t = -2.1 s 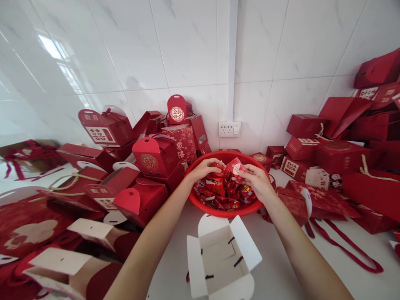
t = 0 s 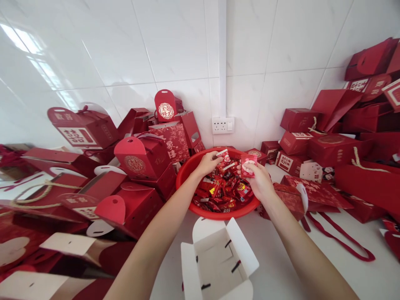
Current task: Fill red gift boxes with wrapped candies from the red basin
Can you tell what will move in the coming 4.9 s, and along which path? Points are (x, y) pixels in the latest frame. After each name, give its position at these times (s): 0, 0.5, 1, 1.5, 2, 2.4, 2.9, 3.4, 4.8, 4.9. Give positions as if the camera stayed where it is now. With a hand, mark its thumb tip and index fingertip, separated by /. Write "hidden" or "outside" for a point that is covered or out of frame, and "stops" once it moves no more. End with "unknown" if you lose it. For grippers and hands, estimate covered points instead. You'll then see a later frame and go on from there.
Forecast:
pink candy packet with white heart: (248, 166) (248, 165) (248, 164) (245, 164) (248, 163) (249, 165) (257, 160) stops
large red snack packet with gold print: hidden hidden hidden hidden hidden (235, 168) (244, 162) stops
left hand: (222, 158)/(223, 159) (226, 176)/(230, 174) (226, 177)/(231, 175) (232, 161)/(232, 157) (234, 161)/(236, 162) (232, 171)/(240, 160) (228, 167)/(235, 166) (230, 202)/(233, 192) (217, 172)/(226, 165) (219, 173)/(228, 164)

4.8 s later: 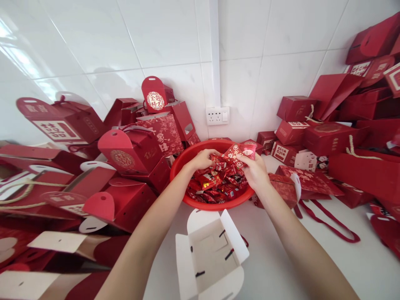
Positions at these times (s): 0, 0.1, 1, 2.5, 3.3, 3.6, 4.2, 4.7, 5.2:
large red snack packet with gold print: (235, 155) (235, 155) (236, 156) (239, 154) (243, 151) stops
left hand: (212, 165)/(221, 157) (213, 165)/(223, 156) (226, 177)/(234, 171) (234, 153)/(228, 158) (219, 179)/(221, 177) (218, 177)/(223, 177) (220, 168)/(225, 166) (217, 178)/(226, 177) (221, 158)/(225, 155)

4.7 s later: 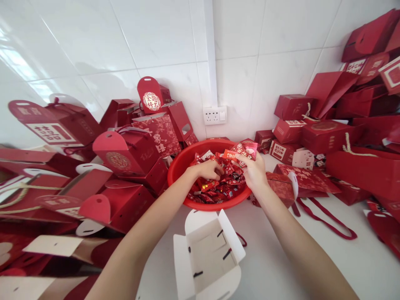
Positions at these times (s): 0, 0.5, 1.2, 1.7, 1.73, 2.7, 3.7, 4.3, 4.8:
pink candy packet with white heart: (251, 149) (248, 148) (251, 149) (231, 159) (231, 159) (225, 168) (235, 163) (236, 166) (237, 167)
large red snack packet with gold print: (241, 151) (239, 152) (243, 157) (232, 166) (232, 166) (223, 172) (220, 169) (222, 180) (221, 181)
small orange-red wrapped candy: (232, 156) (229, 156) (219, 176) (214, 189) (214, 189) (201, 286) stops
small dark red candy packet: hidden (214, 163) (198, 189) (192, 298) stops
left hand: (215, 178)/(224, 176) (218, 157)/(223, 155) (203, 194)/(213, 168) (208, 190)/(211, 201) (208, 189)/(211, 202) (204, 185)/(203, 184) (191, 168)/(199, 181) (205, 190)/(202, 175) (201, 188)/(201, 177)
right hand: (234, 153)/(243, 149) (234, 153)/(243, 148) (228, 170)/(236, 152) (216, 183)/(218, 157) (215, 184)/(217, 157) (209, 190)/(209, 171) (214, 185)/(217, 171) (219, 183)/(221, 162) (219, 182)/(221, 163)

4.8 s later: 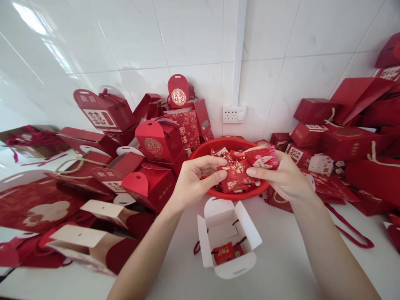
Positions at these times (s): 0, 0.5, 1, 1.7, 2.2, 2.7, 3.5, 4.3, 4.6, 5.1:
red gift box with white interior and cord handles: (227, 238) (227, 238) (227, 238) (227, 238) (227, 238) (227, 240) (236, 250) (232, 246) stops
pink candy packet with white heart: (262, 158) (243, 170) (239, 167) (236, 179) hidden hidden hidden hidden hidden hidden
large red snack packet with gold print: (238, 175) (228, 245) (228, 245) (228, 245) (228, 245) (228, 245) (228, 245) hidden hidden hidden
left hand: (228, 174)/(228, 165) (231, 173)/(234, 171) (230, 170)/(230, 173) (227, 177)/(229, 176) (221, 180)/(223, 176) (212, 215)/(224, 210) (217, 254)/(213, 197) (235, 263)/(231, 227) (238, 253)/(223, 200) (235, 257)/(219, 208)
right hand: (245, 169)/(245, 155) (240, 169)/(239, 169) (241, 178)/(240, 168) (243, 178)/(242, 177) (235, 204)/(229, 207) (251, 232)/(248, 233) (271, 252)/(270, 231) (252, 266)/(242, 250) (252, 260)/(244, 256) (253, 240)/(248, 237)

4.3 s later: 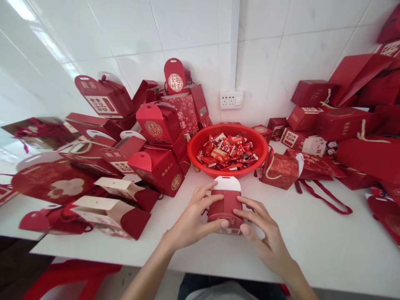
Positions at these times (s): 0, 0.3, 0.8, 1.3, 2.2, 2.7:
red gift box with white interior and cord handles: (225, 210) (225, 210) (224, 212) (223, 214) (220, 221) (224, 213)
left hand: (227, 222)/(225, 198) (230, 215)/(218, 175) (228, 218)/(214, 183) (224, 217)/(221, 202) (208, 194)/(216, 184) (229, 189)/(234, 169)
right hand: (241, 224)/(233, 213) (241, 220)/(235, 218) (243, 206)/(241, 206) (271, 204)/(271, 213) (234, 204)/(230, 202) (238, 203)/(223, 198)

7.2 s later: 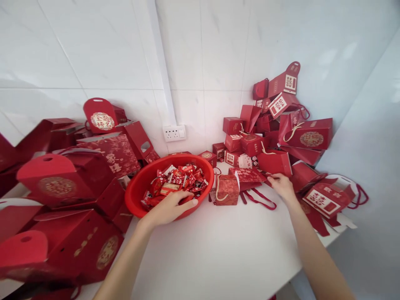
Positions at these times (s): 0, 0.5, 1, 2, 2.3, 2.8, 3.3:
red floral gift bag: (249, 178) (249, 171) (233, 229) (192, 266) (197, 247) (214, 226) (182, 245)
left hand: (198, 199)/(194, 206) (198, 201)/(192, 208) (199, 202)/(191, 205) (200, 222)/(198, 230) (202, 225)/(198, 235) (207, 231)/(210, 228) (175, 216)/(184, 216)
right hand: (269, 169)/(269, 170) (262, 163)/(264, 164) (252, 194)/(251, 190) (203, 252)/(200, 235) (205, 255)/(199, 242) (221, 213)/(223, 198) (198, 220)/(204, 214)

